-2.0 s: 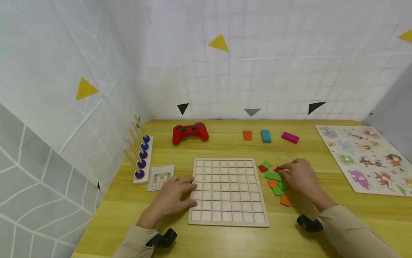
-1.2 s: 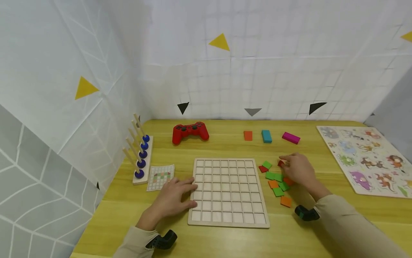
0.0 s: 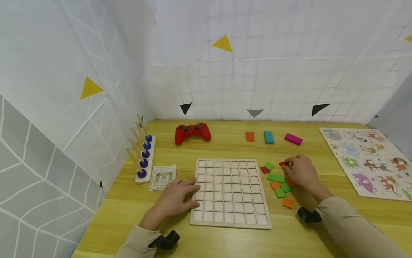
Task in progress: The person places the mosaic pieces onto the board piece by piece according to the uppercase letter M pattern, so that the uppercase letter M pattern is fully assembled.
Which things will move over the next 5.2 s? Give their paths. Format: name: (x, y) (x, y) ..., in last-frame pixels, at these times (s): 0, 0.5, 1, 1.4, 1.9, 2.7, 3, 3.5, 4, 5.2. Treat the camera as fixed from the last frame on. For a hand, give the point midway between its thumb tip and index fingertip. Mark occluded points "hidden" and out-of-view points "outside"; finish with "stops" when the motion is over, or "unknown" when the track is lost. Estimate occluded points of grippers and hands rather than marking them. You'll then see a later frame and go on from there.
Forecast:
red quarter-circle mosaic piece: (283, 164) (236, 171) (213, 178) stops
green square mosaic piece: (269, 166) (269, 166) (269, 166) (269, 166) (269, 166) (270, 165) (272, 165) (272, 163) (246, 170) (223, 178)
right hand: (288, 166) (241, 173) (218, 180) (218, 179) (218, 180) (274, 167) (277, 167) (277, 164) (253, 173) (230, 180)

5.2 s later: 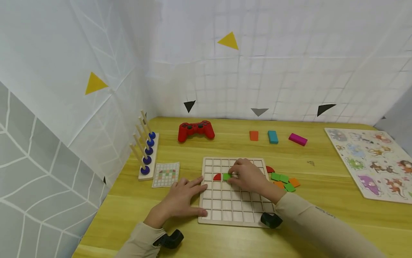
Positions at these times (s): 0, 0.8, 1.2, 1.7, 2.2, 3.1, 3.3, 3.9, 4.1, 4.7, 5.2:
orange square mosaic piece: (294, 182) (294, 182) (294, 182) (294, 182) (289, 176) (239, 177) (236, 178) stops
right hand: (233, 179) (232, 178) (279, 172) (298, 184) (294, 180) (244, 179) (241, 180) (240, 179) (240, 179) (251, 170) (281, 172)

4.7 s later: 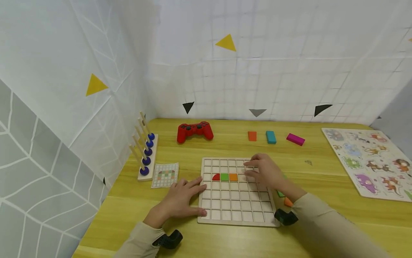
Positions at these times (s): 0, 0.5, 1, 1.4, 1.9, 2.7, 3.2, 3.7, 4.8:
green square mosaic piece: (274, 176) (274, 176) (273, 175) (282, 170) (262, 173) (242, 177) stops
right hand: (249, 170) (279, 171) (279, 177) (286, 172) (268, 177) (250, 178) (250, 178) (254, 174) (273, 170)

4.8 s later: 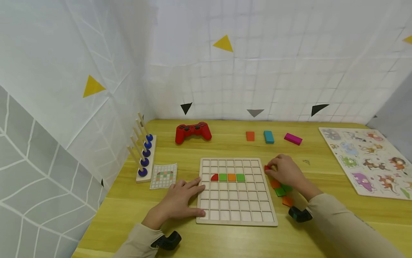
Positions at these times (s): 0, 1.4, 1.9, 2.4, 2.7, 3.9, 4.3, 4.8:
red quarter-circle mosaic piece: (267, 168) (254, 175) (251, 176) stops
right hand: (271, 170) (259, 179) (255, 179) (254, 180) (253, 180) (265, 173) (289, 178) (293, 176)

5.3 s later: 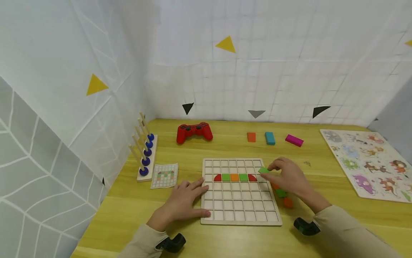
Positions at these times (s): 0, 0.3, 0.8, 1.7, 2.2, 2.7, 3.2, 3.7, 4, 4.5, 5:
green square mosaic piece: (263, 171) (243, 179) (221, 185) stops
orange square mosaic piece: (275, 186) (275, 186) (275, 186) (275, 186) (275, 186) (275, 186) (276, 184) (275, 179) (275, 179) (268, 177) (240, 182)
right hand: (269, 175) (249, 182) (227, 188) (225, 188) (253, 179) (290, 186) (285, 186) (281, 183) (282, 183) (275, 181) (247, 184)

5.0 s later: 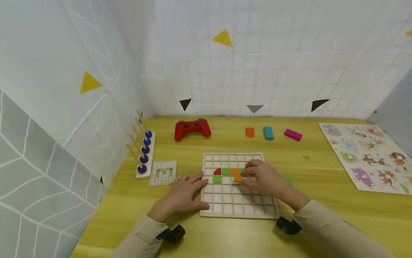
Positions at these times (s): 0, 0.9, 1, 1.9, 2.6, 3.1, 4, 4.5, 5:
orange square mosaic piece: (238, 178) (219, 187) stops
green square mosaic piece: (287, 181) (287, 181) (287, 181) (287, 181) (287, 181) (287, 181) (277, 174) (247, 174) (237, 178)
right hand: (246, 180) (225, 190) (225, 190) (223, 190) (254, 176) (294, 184) (283, 176) (256, 179) (244, 180)

